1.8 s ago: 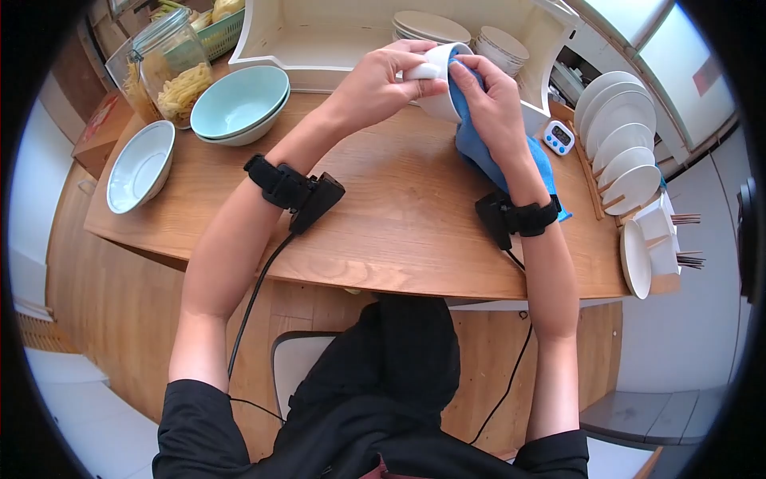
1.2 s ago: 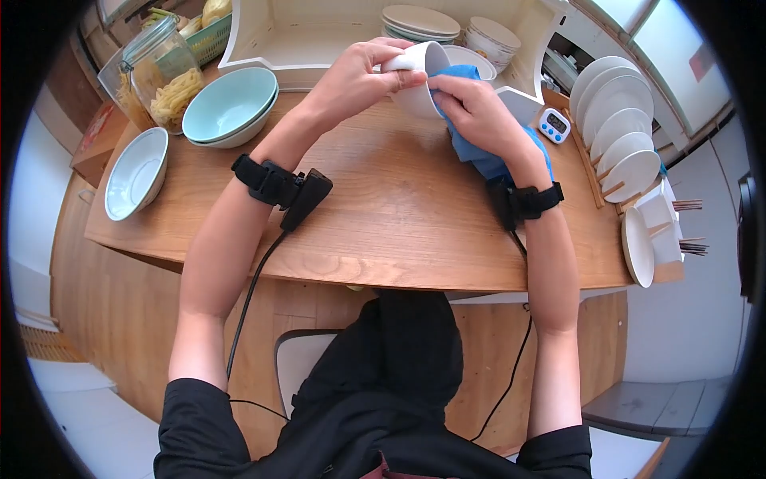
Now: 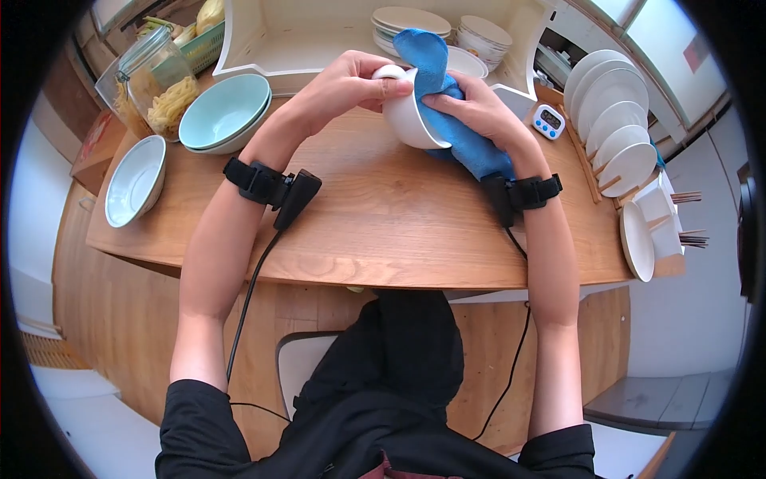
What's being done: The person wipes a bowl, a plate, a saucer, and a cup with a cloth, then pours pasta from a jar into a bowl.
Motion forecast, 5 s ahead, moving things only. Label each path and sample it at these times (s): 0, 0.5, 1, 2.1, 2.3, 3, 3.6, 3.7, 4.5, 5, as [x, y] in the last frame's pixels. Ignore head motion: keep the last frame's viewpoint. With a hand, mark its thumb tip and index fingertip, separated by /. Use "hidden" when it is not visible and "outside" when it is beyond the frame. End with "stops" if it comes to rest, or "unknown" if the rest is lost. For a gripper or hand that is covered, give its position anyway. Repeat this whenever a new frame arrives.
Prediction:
white cup with handle: [414, 111] [422, 74] [421, 81] [448, 109] [439, 122] [425, 65] [393, 27] [332, 14] [208, 82] [341, 16]
blue cloth: [457, 126] [446, 141] [457, 138] [477, 146] [478, 148] [458, 120] [461, 135] [456, 146] [454, 148] [452, 150]
left hand: [412, 87]/[412, 87] [433, 115]/[418, 49] [430, 128]/[423, 62] [429, 111]/[423, 69] [430, 120]/[418, 112] [414, 64]/[412, 85] [357, 28]/[363, 45] [285, 14]/[300, 29] [169, 80]/[179, 94] outside/[292, 23]
right hand: [430, 95]/[424, 85] [433, 74]/[425, 78] [440, 73]/[444, 54] [465, 93]/[452, 68] [460, 96]/[445, 74] [440, 73]/[433, 71] [441, 93]/[435, 84] [435, 126]/[430, 107] [435, 136]/[430, 118] [435, 139]/[430, 120]

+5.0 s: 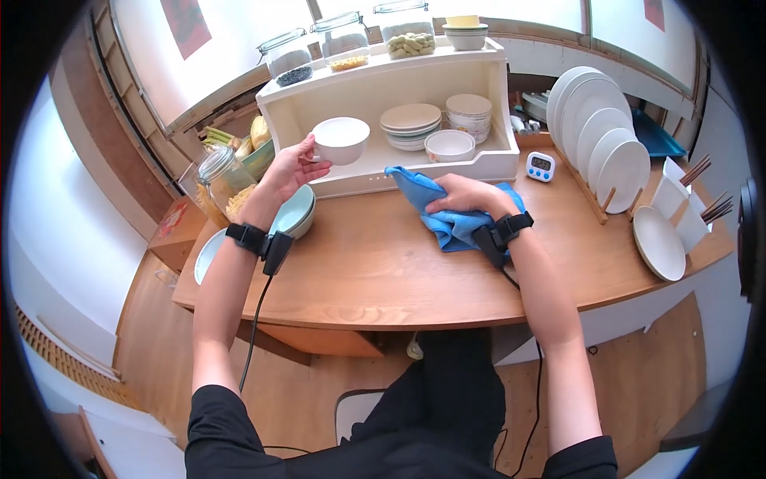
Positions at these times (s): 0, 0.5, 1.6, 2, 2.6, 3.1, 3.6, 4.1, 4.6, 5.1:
white cup with handle: [341, 140] [370, 146] [343, 158] [330, 161] [327, 164] [310, 170] stops
blue cloth: [448, 218] [448, 219] [450, 219] [449, 220] [450, 219] [451, 219] [448, 221] [448, 220] [449, 220] [487, 211]
small white plate: [410, 116] [410, 116] [410, 116] [410, 116] [410, 116] [410, 116] [410, 116] [413, 116] [398, 118] [394, 176]
left hand: [310, 133]/[313, 150] [347, 135]/[342, 152] [322, 158]/[324, 163] [311, 162]/[309, 168] [346, 163]/[341, 147] [325, 169]/[318, 158] [351, 133]/[340, 137] [393, 120]/[387, 130] [372, 119]/[384, 121] [364, 180]/[379, 178]

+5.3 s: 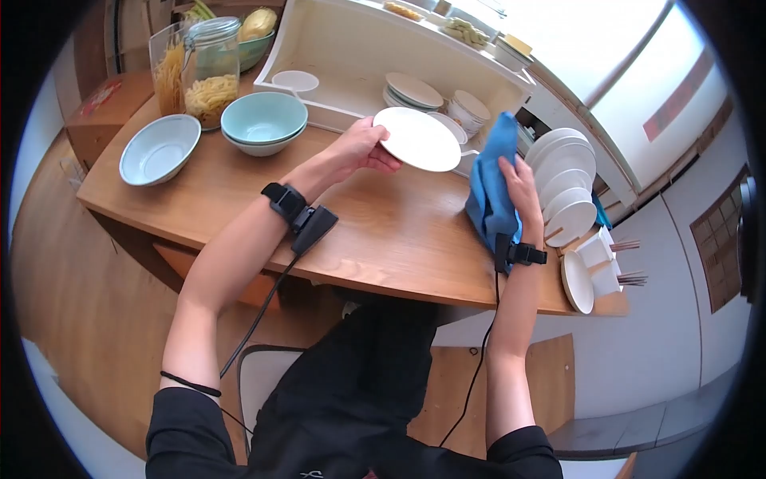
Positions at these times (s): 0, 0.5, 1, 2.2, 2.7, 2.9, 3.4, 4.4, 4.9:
blue cloth: [492, 186] [451, 152] [482, 190] [440, 182] [433, 187] [446, 188] [441, 197] [471, 206] [444, 193]
small white plate: [418, 139] [418, 155] [420, 162] [408, 180] [402, 166] [410, 187] [407, 182] [402, 186] [399, 187]
left hand: [390, 132]/[396, 130] [396, 145]/[397, 137] [399, 144]/[404, 142] [391, 159]/[393, 162] [384, 148]/[386, 152] [392, 160]/[395, 164] [390, 162]/[394, 166] [375, 168]/[378, 173] [374, 166]/[374, 164]
right hand: [497, 158]/[490, 158] [447, 153]/[451, 128] [420, 177]/[412, 162] [423, 160]/[417, 142] [436, 188]/[420, 180] [439, 177]/[425, 165] [445, 202]/[428, 196] [475, 203]/[475, 196] [457, 139]/[459, 139]

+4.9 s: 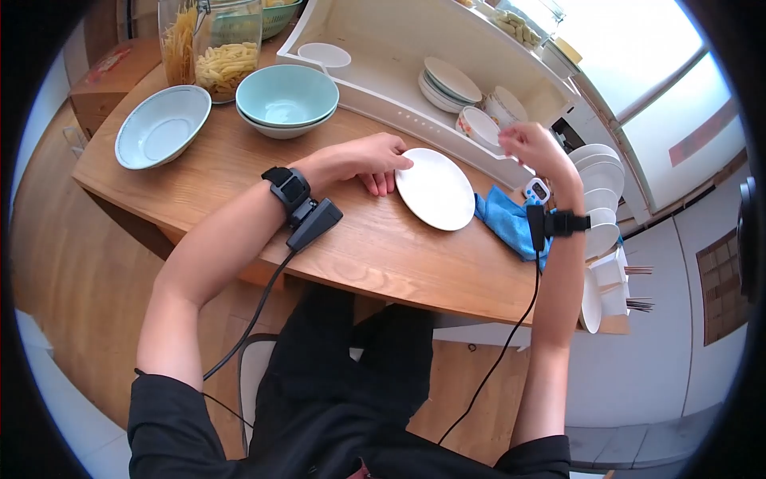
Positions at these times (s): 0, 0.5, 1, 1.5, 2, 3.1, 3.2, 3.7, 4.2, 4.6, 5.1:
blue cloth: [510, 222] [510, 222] [510, 222] [510, 222] [510, 222] [516, 194] [521, 175] [478, 142] [500, 148] [489, 161] [511, 184]
small white plate: [434, 189] [427, 187] [428, 192] [427, 193] [431, 208] stops
small white plate: [452, 79] [452, 79] [447, 76] [458, 79] [456, 83] [436, 141] [436, 144] [428, 144] [439, 177] [434, 175] [435, 192]
left hand: [409, 163]/[406, 159] [393, 167]/[396, 174] [397, 170]/[395, 167] [392, 173]/[403, 154] [415, 110]/[410, 133] [410, 116]/[421, 133] [413, 115]/[423, 134] [408, 107]/[427, 129] [430, 124]/[442, 153] [435, 122]/[440, 151] [445, 135]/[439, 165]
right hand: [501, 145]/[501, 143] [451, 93]/[455, 81] [447, 92]/[450, 89] [464, 83]/[464, 84] [487, 104]/[492, 103] [539, 157]/[540, 157] [547, 137]/[549, 141] [445, 176]/[435, 160] [460, 157]/[454, 139] [445, 190]/[442, 181] [453, 163]/[455, 151]

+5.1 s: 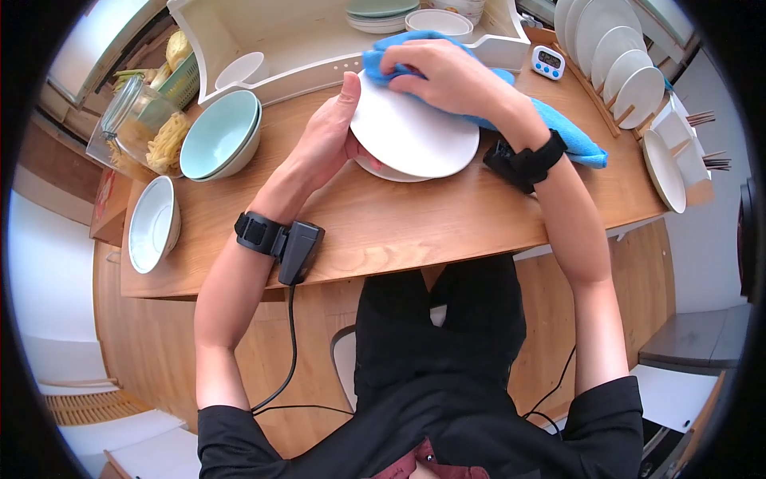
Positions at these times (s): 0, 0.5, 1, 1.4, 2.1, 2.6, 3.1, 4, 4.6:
blue cloth: [461, 72] [469, 122] [487, 97] [491, 103] [495, 96] [533, 106] [340, 132] stops
small white plate: [415, 123] [375, 88] [367, 69] [385, 65] [377, 89] [396, 118] [398, 124] [402, 130] [403, 139]
left hand: [347, 70]/[386, 98] [322, 66]/[353, 78] [316, 71]/[330, 70] [339, 72]/[365, 76] [328, 75]/[341, 83] [353, 93]/[363, 97] [356, 100]/[361, 101] [357, 115]/[366, 106] [321, 86]/[336, 80]
right hand: [396, 86]/[390, 72] [420, 121]/[420, 109] [418, 45]/[414, 45] [422, 30]/[417, 29] [460, 32]/[456, 18] [495, 65]/[497, 58] [430, 102]/[455, 105] [437, 110]/[453, 106] [392, 16]/[401, 7]

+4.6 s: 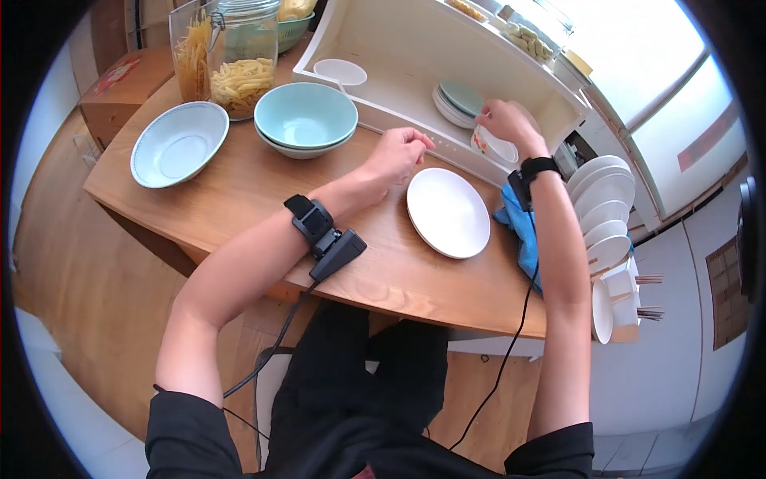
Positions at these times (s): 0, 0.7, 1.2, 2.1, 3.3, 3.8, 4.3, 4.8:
blue cloth: [519, 228] [519, 228] [519, 228] [554, 208] [530, 202] [528, 211] [528, 205] [531, 213]
light blue saucer: [463, 97] [459, 96] [455, 145] [456, 150] [465, 166] [449, 162] [459, 173] [444, 147]
left hand: [422, 146]/[432, 149] [424, 143]/[434, 149] [424, 119]/[449, 142] [437, 140]/[450, 153] [444, 133]/[462, 163] [428, 125]/[453, 157] [438, 135]/[457, 165] [425, 117]/[448, 147]
right hand: [477, 120]/[485, 116] [465, 106]/[472, 105] [492, 177]/[483, 158] [563, 152]/[563, 146] [479, 140]/[481, 127] [458, 185]/[446, 167] [474, 145]/[470, 134] [465, 183]/[459, 171]

